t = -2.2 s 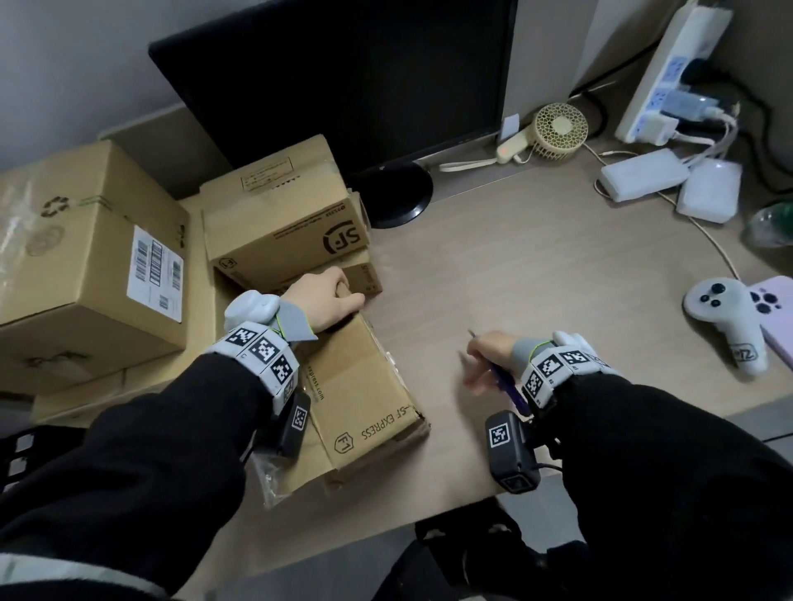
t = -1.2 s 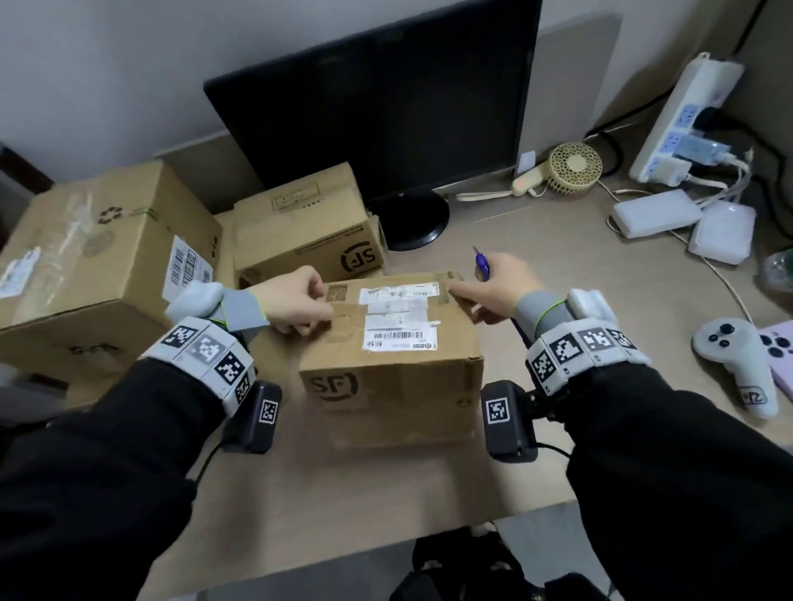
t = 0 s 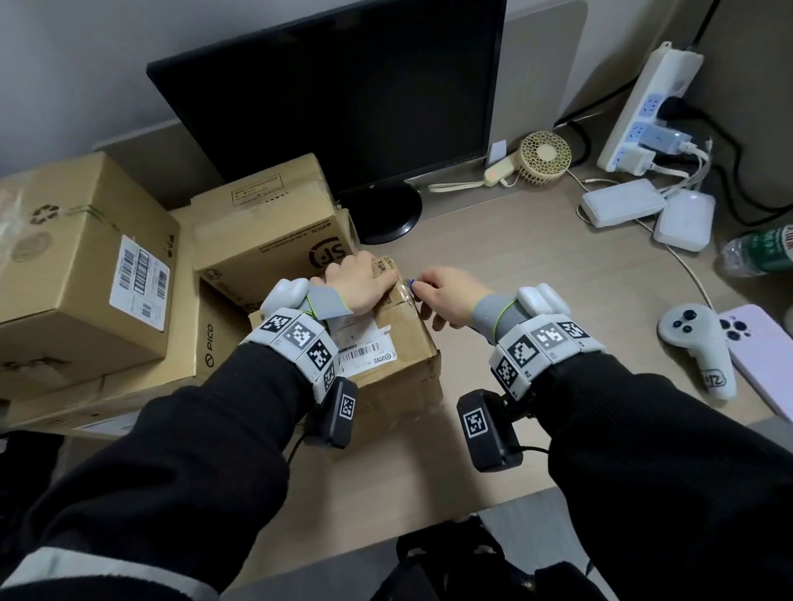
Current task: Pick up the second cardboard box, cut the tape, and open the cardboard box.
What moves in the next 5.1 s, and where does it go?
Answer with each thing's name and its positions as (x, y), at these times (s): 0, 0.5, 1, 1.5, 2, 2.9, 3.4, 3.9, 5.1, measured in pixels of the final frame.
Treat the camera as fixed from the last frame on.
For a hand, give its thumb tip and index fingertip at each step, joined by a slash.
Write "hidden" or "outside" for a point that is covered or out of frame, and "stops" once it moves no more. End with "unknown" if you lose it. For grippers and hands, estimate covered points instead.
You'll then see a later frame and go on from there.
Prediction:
worn SF Express cardboard box: (378, 347) (380, 353) (376, 351) (347, 379) (357, 386) (377, 431) (367, 434) stops
blue craft knife: (410, 286) (419, 321) (429, 339) (398, 284) (400, 303) (449, 356) (423, 354) (377, 338) (403, 358)
left hand: (395, 270)/(371, 264) (400, 280)/(379, 269) (405, 279)/(384, 265) (345, 292)/(342, 270) (305, 334)/(295, 337) (376, 360)/(358, 327) (374, 354)/(351, 340) stops
right hand: (417, 282)/(417, 299) (427, 322)/(428, 338) (434, 341)/(438, 353) (400, 284)/(403, 304) (404, 300)/(411, 320) (406, 334)/(407, 350) (382, 334)/(380, 336) (378, 335)/(372, 339) (404, 359)/(394, 362)

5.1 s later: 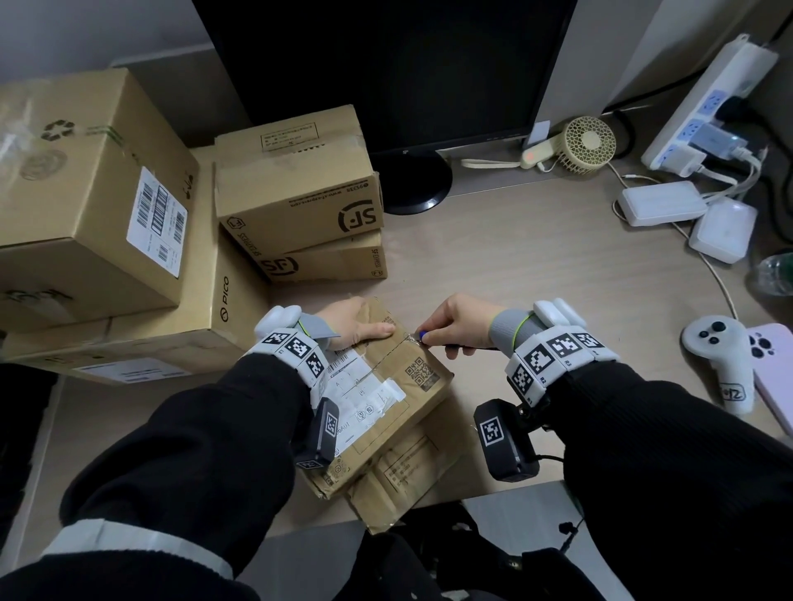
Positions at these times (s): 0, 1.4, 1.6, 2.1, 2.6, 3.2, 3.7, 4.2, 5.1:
worn SF Express cardboard box: (378, 406) (381, 404) (394, 385) (423, 386) (414, 385) (424, 370) (433, 357) (433, 349) (459, 323)
blue craft knife: (425, 336) (458, 344) (450, 297) (428, 296) (417, 295) (468, 341) (513, 371) (544, 389) (507, 297)
left hand: (394, 327)/(366, 317) (394, 319)/(366, 304) (389, 299)/(354, 291) (413, 305)/(378, 324) (409, 304)/(386, 325) (405, 300)/(392, 318) (405, 286)/(385, 319) (398, 276)/(370, 306) (442, 299)/(398, 255)
right hand: (427, 337)/(415, 339) (444, 342)/(432, 342) (455, 301)/(440, 305) (434, 297)/(429, 291) (421, 294)/(421, 285) (440, 322)/(440, 314) (472, 363)/(474, 343) (514, 385)/(511, 376) (487, 316)/(498, 307)

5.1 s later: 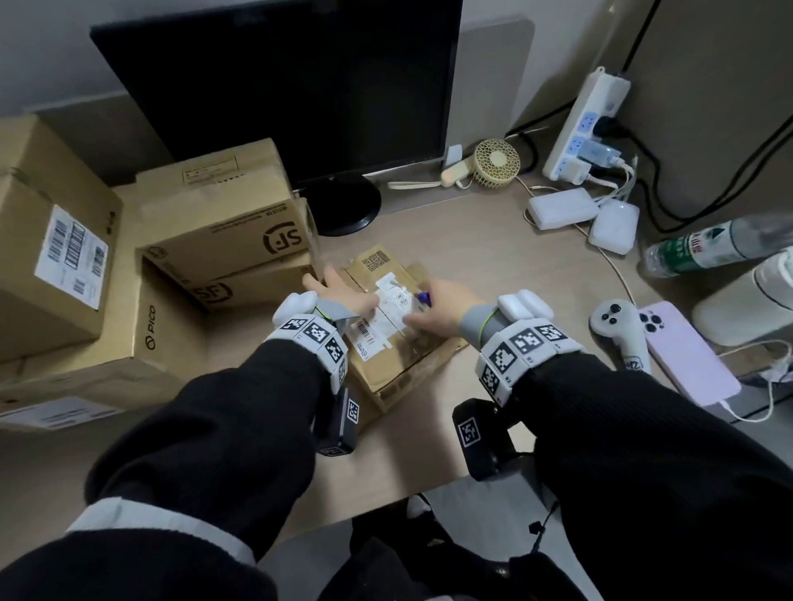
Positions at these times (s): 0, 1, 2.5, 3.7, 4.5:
worn SF Express cardboard box: (387, 328) (381, 324) (472, 157) (434, 247) (477, 256)
blue craft knife: (424, 299) (426, 295) (498, 142) (451, 246) (506, 294)
left hand: (370, 307)/(327, 271) (351, 280)/(331, 266) (486, 295)/(477, 270) (406, 219)/(409, 210) (495, 191)/(465, 202)
right hand: (407, 317)/(418, 308) (390, 307)/(425, 310) (477, 140)/(501, 163) (447, 264)/(466, 259) (516, 296)/(527, 297)

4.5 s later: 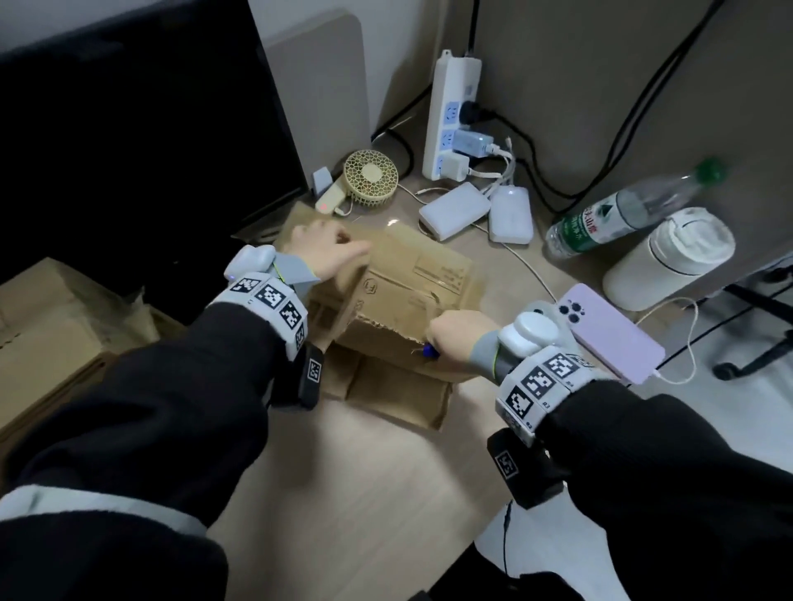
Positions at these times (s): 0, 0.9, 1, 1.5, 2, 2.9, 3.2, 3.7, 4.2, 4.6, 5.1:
worn SF Express cardboard box: (384, 316) (366, 398) (376, 399) (398, 415) (406, 422) (369, 384) (370, 351) (364, 347) (347, 309) (339, 301) (334, 288)
blue craft knife: (429, 351) (448, 326) (453, 324) (450, 306) (455, 311) (452, 261) (421, 320) (399, 348) (386, 311) (375, 301) (340, 267)
left hand: (378, 242)/(350, 247) (349, 292)/(357, 312) (352, 305)/(358, 324) (333, 307)/(346, 324) (324, 265)/(378, 325) (339, 323)/(329, 312) (343, 271)/(333, 242) (359, 394)/(340, 326) (325, 341)/(322, 298) (346, 338)/(318, 297) (304, 309)/(276, 274)
right hand: (440, 345)/(452, 351) (462, 321)/(413, 307) (464, 322)/(418, 299) (450, 308)/(425, 281) (459, 313)/(428, 280) (446, 262)/(421, 258) (421, 333)/(405, 337) (405, 353)/(382, 335) (382, 328)/(376, 320) (359, 316)/(371, 301) (343, 277)/(342, 271)

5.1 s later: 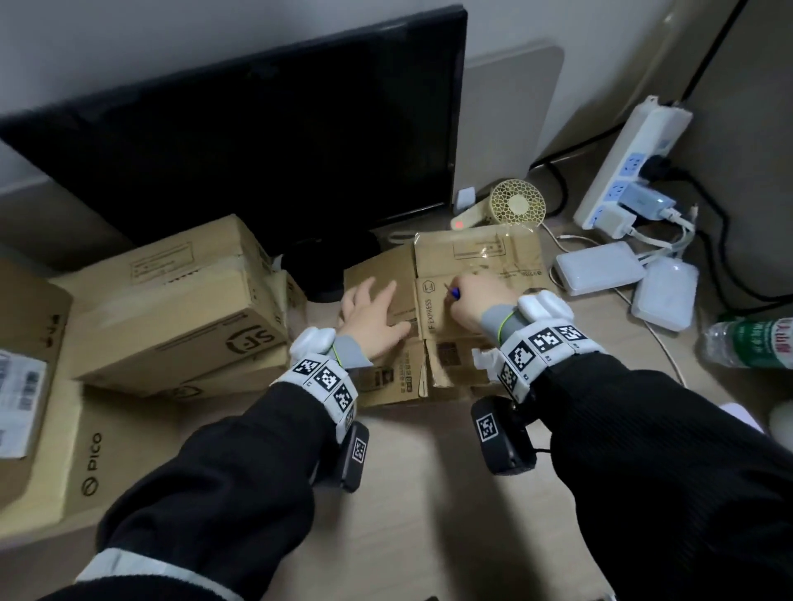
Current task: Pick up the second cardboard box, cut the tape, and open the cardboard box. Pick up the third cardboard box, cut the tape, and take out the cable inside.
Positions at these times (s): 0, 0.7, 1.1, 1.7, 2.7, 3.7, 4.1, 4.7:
SF cardboard box with two white labels: (174, 304) (156, 315) (157, 319) (149, 393) (255, 530) (290, 501) stops
blue craft knife: (454, 292) (242, 296) (278, 323) (352, 394) (374, 515) (389, 515) (357, 459) (348, 456)
left hand: (406, 322)/(391, 279) (113, 299)/(95, 290) (113, 305)/(86, 291) (57, 411)/(2, 315) (217, 494)/(183, 450) (323, 428)/(331, 414) (322, 428)/(332, 420) (322, 429)/(330, 411)
right hand: (454, 304)/(454, 296) (243, 310)/(234, 270) (247, 310)/(246, 261) (272, 336)/(297, 312) (310, 449)/(334, 484) (350, 473)/(343, 489) (337, 464)/(350, 459) (334, 456)/(341, 465)

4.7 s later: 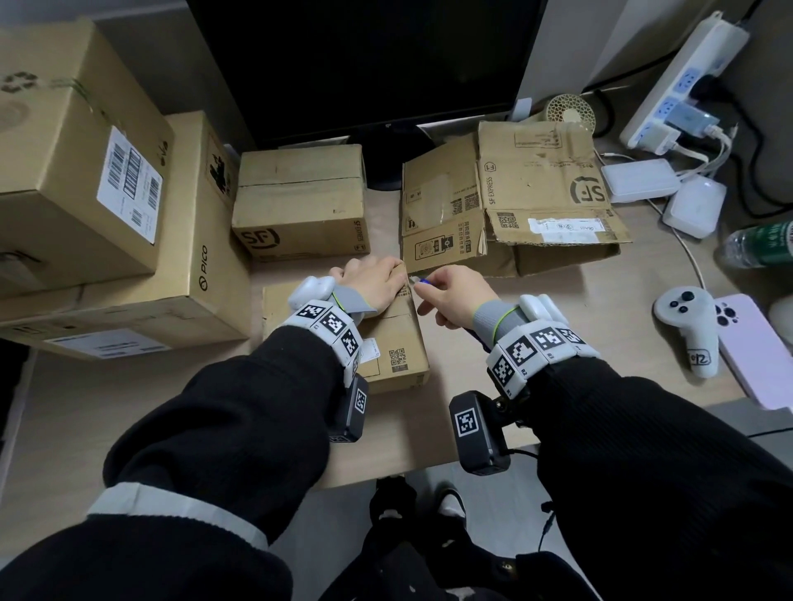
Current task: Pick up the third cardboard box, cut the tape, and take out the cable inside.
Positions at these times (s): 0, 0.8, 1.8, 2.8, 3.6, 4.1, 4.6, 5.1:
SF cardboard box with two white labels: (368, 332) (369, 332) (373, 335) (375, 338) (378, 340) (375, 339) (347, 342) (324, 350)
blue craft knife: (428, 284) (422, 289) (426, 336) (424, 312) (429, 328) (439, 365) (385, 298) (331, 314)
left hand: (399, 269)/(400, 265) (398, 266)/(404, 268) (399, 272)/(400, 270) (402, 274)/(399, 271) (400, 278)/(403, 271) (403, 277)/(403, 273) (309, 306)/(283, 279) (273, 363)/(241, 386)
right hand: (417, 280)/(419, 294) (431, 284)/(417, 285) (433, 332)/(419, 339) (434, 312)/(418, 322) (438, 332)/(420, 334) (445, 363)/(429, 367) (390, 301)/(374, 295) (328, 318)/(322, 317)

